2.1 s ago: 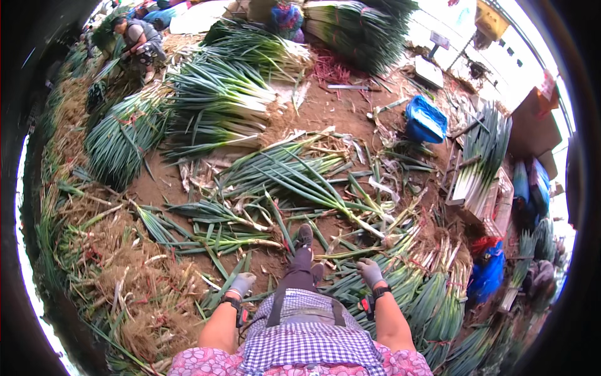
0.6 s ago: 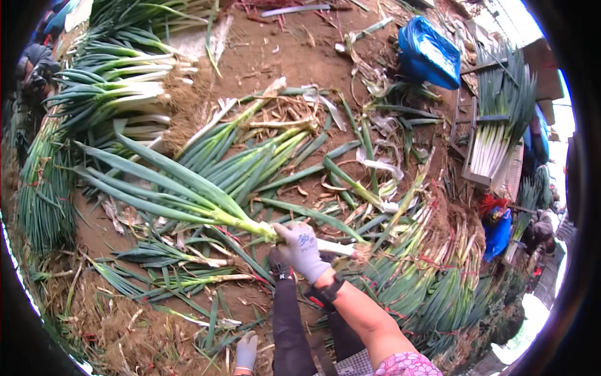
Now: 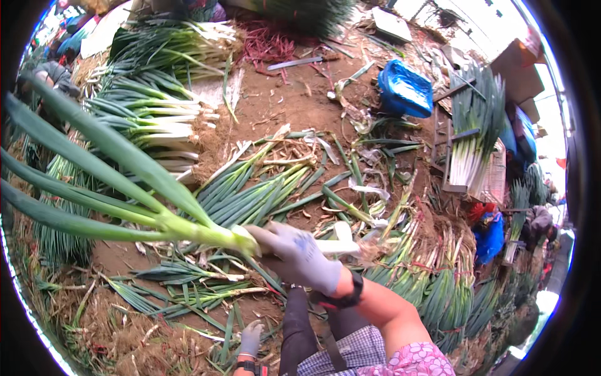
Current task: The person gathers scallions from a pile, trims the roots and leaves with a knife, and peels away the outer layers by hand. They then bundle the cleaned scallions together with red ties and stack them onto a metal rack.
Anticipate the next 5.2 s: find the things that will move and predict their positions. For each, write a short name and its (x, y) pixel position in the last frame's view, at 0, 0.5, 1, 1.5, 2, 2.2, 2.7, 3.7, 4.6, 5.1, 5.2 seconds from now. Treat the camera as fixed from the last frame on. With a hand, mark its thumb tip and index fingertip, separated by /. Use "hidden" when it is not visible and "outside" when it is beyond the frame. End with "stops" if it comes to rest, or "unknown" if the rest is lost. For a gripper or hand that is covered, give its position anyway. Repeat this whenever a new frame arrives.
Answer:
single long scallion: (211, 234) (239, 207) (239, 207) hidden hidden hidden hidden hidden hidden hidden hidden
bunch of loose scallion leaves and peels: (371, 186) (371, 186) (371, 186) (371, 186) (371, 186) (371, 186) (364, 198) (377, 216) hidden hidden hidden
left hand: (258, 325)/(259, 321) (245, 317)/(245, 314) (304, 248)/(302, 246) (390, 159)/(384, 157) (372, 122)/(373, 117) (373, 118)/(380, 113) (360, 184)/(369, 187) (368, 206)/(375, 211) outside (399, 281)/(397, 279) (421, 257)/(417, 252)
right hand: (262, 257)/(247, 231) (301, 286)/(298, 268) (407, 276)/(406, 270) (402, 240)/(399, 237) (339, 195)/(339, 199) (346, 192)/(351, 201) (358, 208)/(366, 217) (379, 219)/(377, 210) outside (297, 319)/(292, 319) (356, 324)/(350, 322)

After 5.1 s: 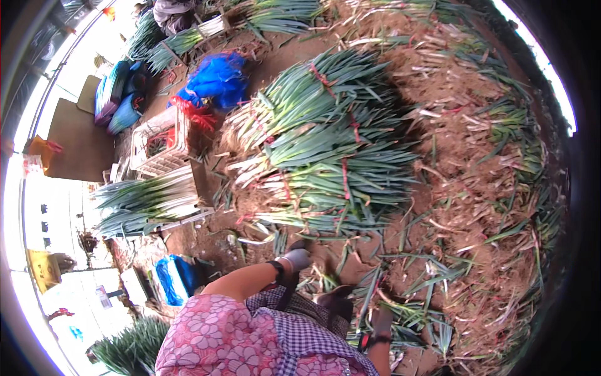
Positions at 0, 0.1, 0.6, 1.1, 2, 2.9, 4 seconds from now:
red-tied scallion bundle: (324, 183) (324, 183) (324, 183) (321, 188) (308, 239) (310, 259) (310, 259)
left hand: (308, 264)/(308, 262) (278, 254)/(277, 253) (204, 261)/(206, 265) (190, 239)/(193, 242) (285, 228)/(293, 236) (244, 221)/(243, 218) (274, 237)/(271, 223)
right hand: (375, 310)/(377, 310) (362, 270)/(363, 271) (284, 223)/(290, 220) (285, 194)/(290, 195) (265, 266)/(268, 277) (267, 227)/(274, 224) (292, 248)/(299, 241)

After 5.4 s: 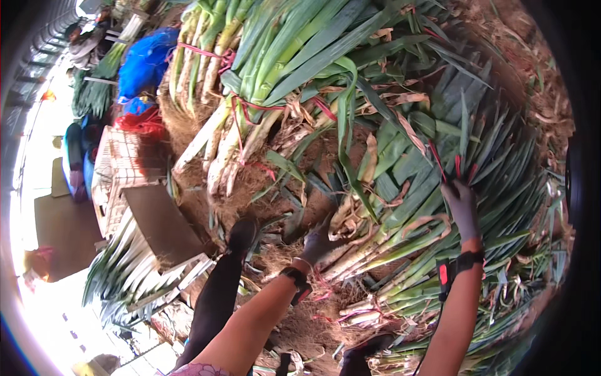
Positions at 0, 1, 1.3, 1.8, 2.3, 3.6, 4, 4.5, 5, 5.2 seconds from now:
red-tied scallion bundle with withered leaves: (399, 211) (435, 266) stops
red-tied scallion bundle: (282, 66) (282, 66) (284, 58) (304, 76) (403, 176) (394, 204) stops
stool covered in blue plastic: (245, 366) (245, 366) (245, 366) (245, 366) hidden (224, 349) (228, 349) (254, 342) hidden hidden
left hand: (347, 241)/(327, 208) (255, 219)/(255, 208) (212, 194)/(239, 191) (247, 225)/(260, 213) (301, 268)/(308, 265) (224, 358)/(229, 355) (227, 357)/(233, 356) (257, 369)/(267, 367) (281, 348)/(288, 343) (291, 327)/(294, 324)
right hand: (442, 188)/(448, 186) (253, 152)/(253, 109) (226, 119)/(241, 81) (268, 127)/(284, 132) (353, 246)/(359, 235) (307, 370)/(313, 362) outside outside (273, 363)/(280, 356) (289, 345)/(297, 340)

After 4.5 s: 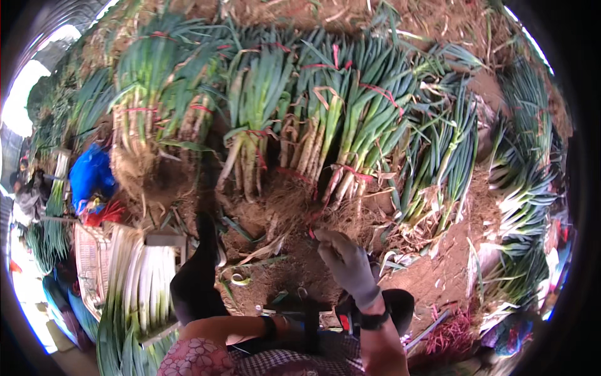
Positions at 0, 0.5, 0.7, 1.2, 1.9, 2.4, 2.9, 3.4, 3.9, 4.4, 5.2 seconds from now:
long knife with wooden handle: (425, 332) (425, 332) (425, 332) (425, 332) (425, 332) (421, 326) (489, 307) (349, 248) (334, 227) (352, 222) (285, 206)
left hand: (322, 341)/(332, 333) (304, 278)/(307, 271) (302, 266)/(303, 263) (293, 288)/(302, 278) (254, 280)/(260, 273) (264, 295)/(273, 284) (266, 268)/(265, 260) (261, 249)/(264, 233) (254, 258)/(259, 242) (259, 257)/(262, 237) (260, 247)/(261, 235)
right hand: (325, 248)/(323, 231) (299, 279)/(300, 269) (311, 274)/(316, 267) (306, 273)/(301, 255) (369, 342)/(367, 344) (383, 347)/(379, 352) (454, 340)/(449, 328) (341, 279)/(331, 282) (326, 257)/(316, 255) (321, 295)/(316, 292) (294, 245)/(291, 249)

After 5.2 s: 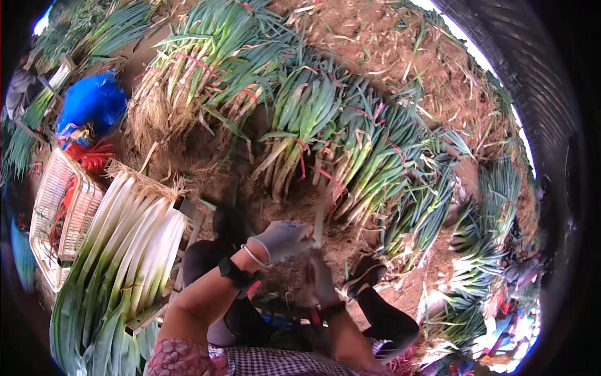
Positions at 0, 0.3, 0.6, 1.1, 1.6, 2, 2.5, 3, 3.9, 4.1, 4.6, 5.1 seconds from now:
long knife with wooden handle: (320, 216) (351, 227) (293, 192) (287, 178) (287, 174) (289, 172) (281, 175) (337, 188) (364, 142) (363, 124) (357, 107) (339, 89)
left hand: (313, 243)/(311, 233) (324, 244)/(323, 227) (323, 246)/(322, 234) (306, 218)/(301, 198) (305, 223)/(303, 204) (321, 221)/(319, 198) (318, 211)/(315, 188) (314, 207)/(311, 190) (319, 210)/(320, 191) (319, 208)/(322, 192) (320, 208)/(324, 187) (316, 196)/(319, 175)
right hand: (319, 251)/(315, 254) (334, 286)/(329, 286) (304, 244)/(297, 249) (285, 218)/(278, 220) (288, 232)/(289, 225) (292, 215)/(287, 212) (279, 216)/(275, 214) (317, 243)/(314, 238) (356, 180)/(348, 178) (361, 142)/(356, 145) (356, 145)/(346, 146) (332, 107)/(330, 111)

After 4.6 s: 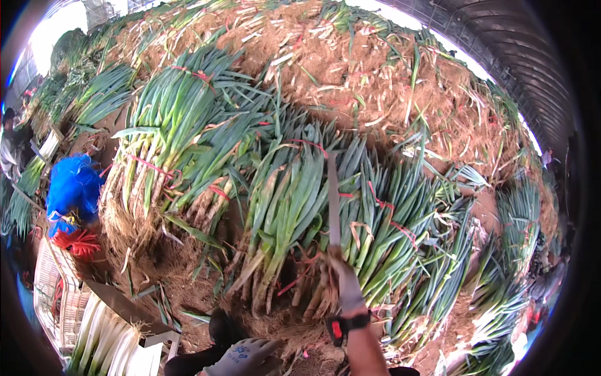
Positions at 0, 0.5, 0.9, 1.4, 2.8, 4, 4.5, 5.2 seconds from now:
long knife with wooden handle: (333, 207) (315, 171) (391, 233) (388, 266) (443, 370) (460, 345) (457, 366) hidden
left hand: (276, 361)/(280, 340) (271, 351)/(274, 325) (281, 363)/(288, 343) outside/(308, 362) (285, 372)/(284, 362) outside/(299, 375) outside outside/(284, 374)
right hand: (335, 257)/(324, 257) (309, 193)/(307, 199) (349, 296)/(348, 290) (368, 299)/(359, 297) outside outside outside/(451, 375) (354, 316)/(361, 313)

